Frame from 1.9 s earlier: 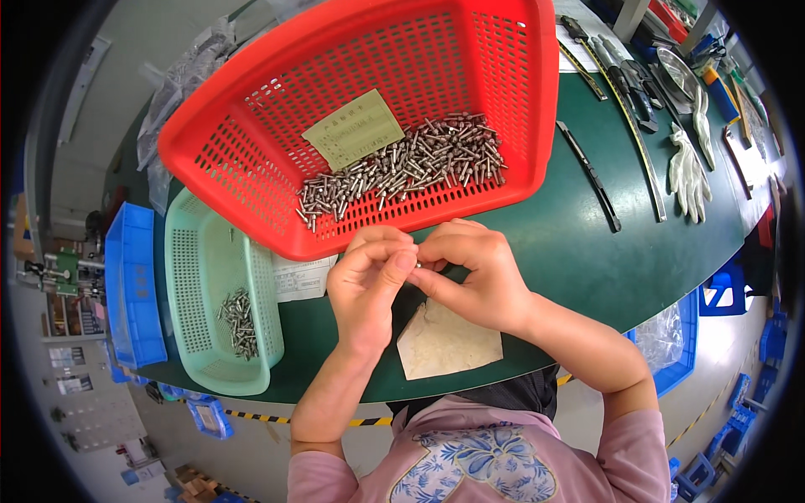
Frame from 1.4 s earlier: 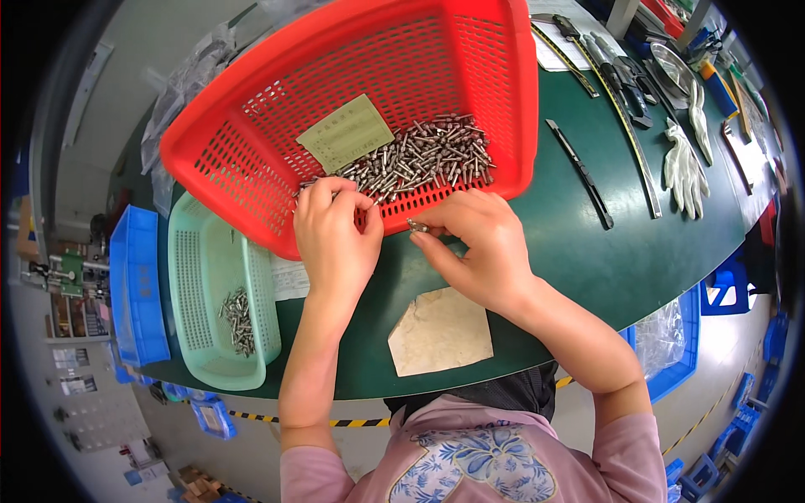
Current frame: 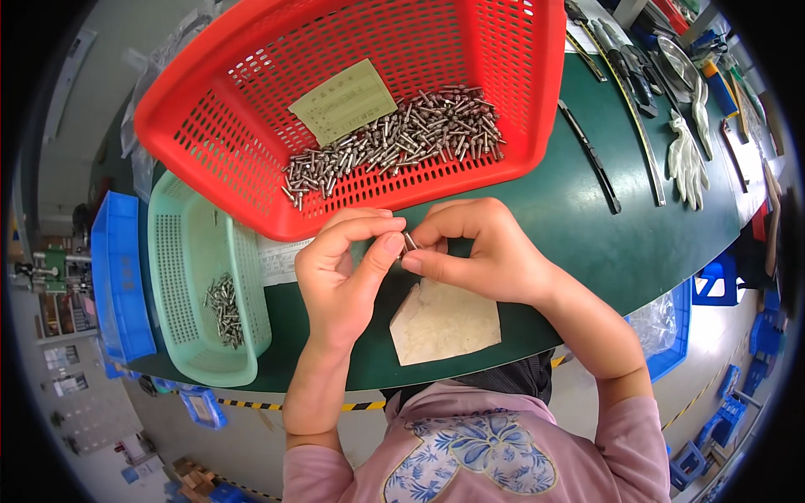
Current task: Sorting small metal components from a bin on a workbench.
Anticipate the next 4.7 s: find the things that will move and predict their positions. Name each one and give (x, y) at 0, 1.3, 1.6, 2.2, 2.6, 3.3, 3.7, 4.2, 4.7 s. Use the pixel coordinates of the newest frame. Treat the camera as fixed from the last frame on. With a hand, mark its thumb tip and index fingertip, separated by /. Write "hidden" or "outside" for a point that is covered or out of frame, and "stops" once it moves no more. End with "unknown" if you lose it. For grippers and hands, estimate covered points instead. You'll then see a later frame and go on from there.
pair of small steel pins: (407, 244) (432, 266) (429, 303) (422, 295) (388, 209) (416, 262) stops
left hand: (398, 239)/(395, 227) (420, 278)/(448, 262) (431, 273)/(438, 258) (421, 261)/(426, 245) (370, 216)/(372, 197) (398, 240)/(418, 210) (402, 237)/(413, 210) (404, 247)/(418, 219) (404, 250)/(423, 205)
right hand: (410, 267)/(416, 255) (434, 302)/(429, 304) (429, 304)/(436, 306) (417, 274)/(438, 296) (418, 225)/(425, 243) (425, 255)/(414, 231) (423, 253)/(420, 238) (424, 264)/(411, 249) (424, 282)/(416, 249)

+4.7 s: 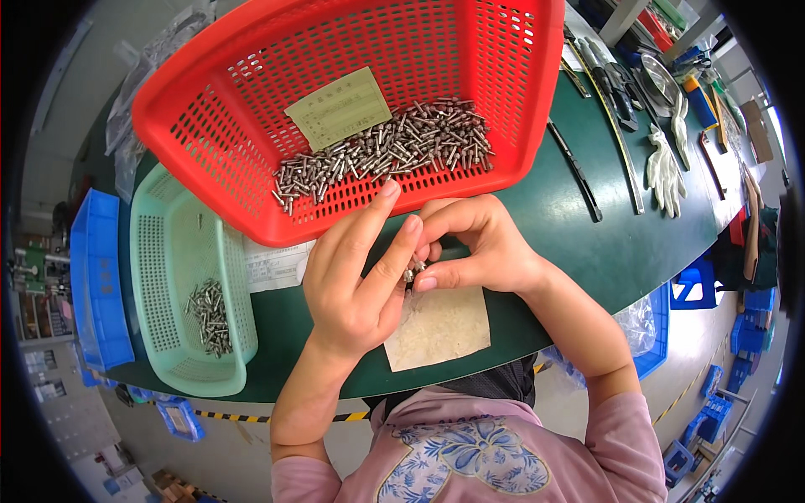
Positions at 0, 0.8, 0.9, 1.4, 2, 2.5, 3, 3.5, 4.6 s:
pair of small steel pins: (414, 272) (419, 291) (419, 292) (423, 297) (423, 297) (424, 273) (420, 274) (421, 273) (397, 272)
left hand: (397, 257)/(419, 212) (410, 273)/(423, 252) (411, 274)/(421, 256) (418, 274)/(427, 262) (416, 276)/(423, 261) (378, 252)/(373, 227) (421, 294)/(422, 270) (423, 294)/(423, 269) (405, 278)/(399, 255)
right hand: (417, 288)/(410, 256) (420, 307)/(399, 267) (420, 307)/(399, 267) (423, 307)/(400, 270) (422, 311)/(401, 271) (426, 291)/(413, 252) (424, 287)/(411, 252) (430, 282)/(411, 254) (425, 267)/(417, 235)

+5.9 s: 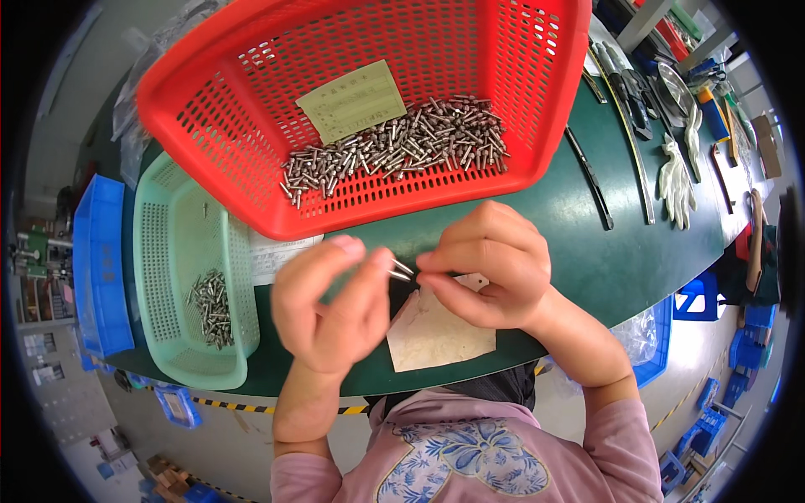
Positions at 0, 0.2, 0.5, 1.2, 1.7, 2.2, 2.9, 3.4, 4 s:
small steel pin: hidden hidden hidden hidden (395, 198) (413, 244) (412, 254) (414, 265) (418, 284)
small steel pin: hidden hidden hidden hidden hidden (401, 246) (400, 254) (402, 266) (406, 282)
left hand: (372, 258)/(384, 254) (211, 290)/(191, 276) (199, 302)/(178, 287) (388, 167)/(383, 168) (380, 218)/(388, 206) (400, 266)/(391, 257) (403, 277)/(388, 261) (404, 278)/(391, 260) (408, 286)/(392, 265)
right hand: (428, 279)/(430, 267) (431, 265)/(432, 251) (418, 276)/(411, 265) (425, 166)/(423, 163) (399, 215)/(397, 210) (415, 261)/(410, 245) (414, 268)/(411, 250) (414, 271)/(411, 253) (417, 280)/(414, 257)

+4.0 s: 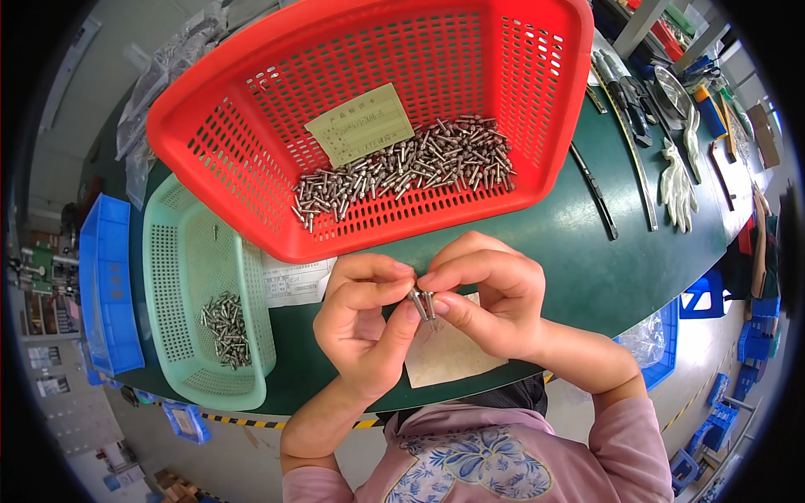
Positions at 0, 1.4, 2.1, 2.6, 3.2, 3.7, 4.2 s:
small steel pin: (429, 306) (428, 294) (417, 295) (417, 287) (415, 274) (410, 288) (412, 286)
small steel pin: (418, 304) (411, 297) (409, 302) (409, 295) (405, 287) stops
left hand: (419, 307)/(404, 289) (432, 319)/(402, 304) (437, 312)/(397, 304) (436, 300)/(404, 278) (405, 294)/(399, 276) (398, 300)/(396, 287) (399, 299)/(396, 285)
right hand: (428, 302)/(425, 280) (433, 318)/(422, 293) (434, 289)/(415, 302) (434, 273)/(414, 300) (430, 265)/(411, 292) (416, 289)/(424, 304) (418, 286)/(423, 304)

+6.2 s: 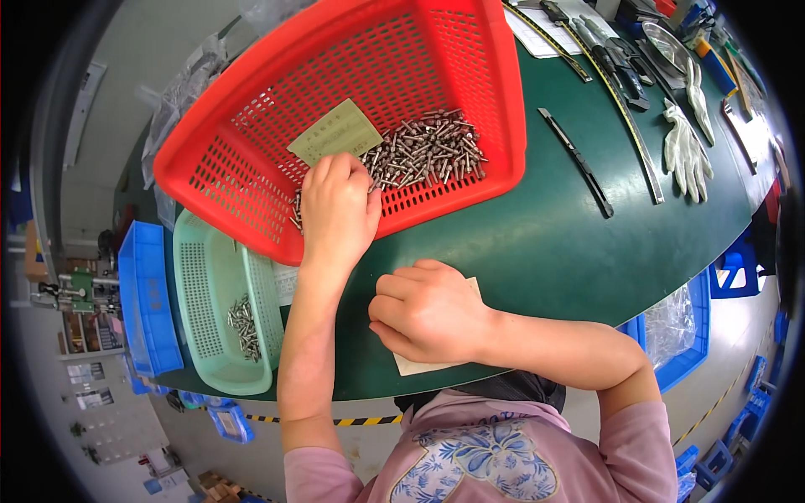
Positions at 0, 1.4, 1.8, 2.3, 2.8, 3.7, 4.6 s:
bunch of three steel pins: hidden (371, 255) (389, 280) (392, 279) (393, 279) (400, 291) (400, 297)
left hand: (373, 189)/(364, 189) (385, 260)/(374, 249) (381, 275)/(382, 259) (387, 289)/(396, 284) (392, 288)/(399, 281) (368, 286)/(396, 296) (375, 289)/(393, 304)
right hand: (380, 324)/(390, 316) (378, 257)/(379, 266) (389, 285)/(389, 274) (410, 280)/(390, 261) (403, 292)/(378, 259) (391, 305)/(376, 263) (396, 305)/(387, 275)

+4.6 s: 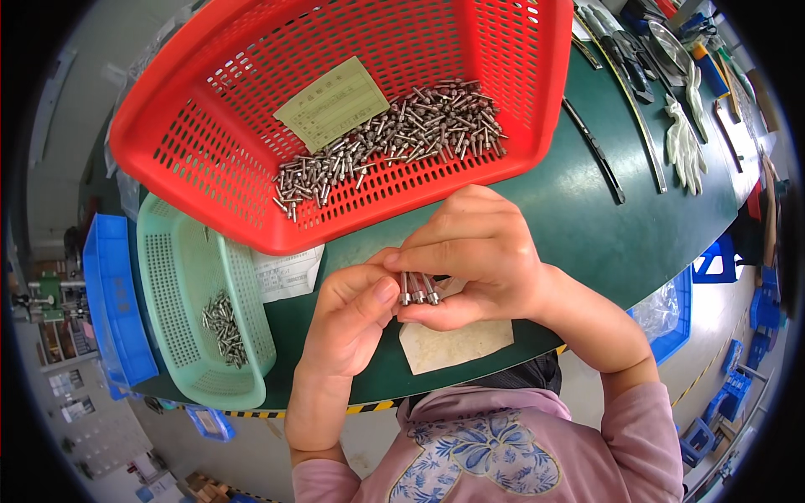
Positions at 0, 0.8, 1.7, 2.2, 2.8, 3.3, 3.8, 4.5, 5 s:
bunch of three steel pins: (418, 289) (414, 288) (409, 291) (441, 320) (448, 317) (332, 265) hidden hidden hidden
left hand: (386, 281)/(408, 298) (373, 286)/(414, 264) (420, 302)/(430, 281) (431, 298)/(444, 287) (436, 297)/(447, 287) (319, 264)/(311, 250) (258, 280)/(239, 267) (349, 153)/(339, 152) (382, 207)/(375, 202)
right hand: (411, 299)/(404, 265) (401, 297)/(387, 256) (410, 292)/(394, 250) (413, 279)/(402, 225) (424, 265)/(408, 226) (434, 223)/(422, 193) (411, 275)/(391, 263) (403, 261)/(388, 248) (413, 214)/(406, 195)

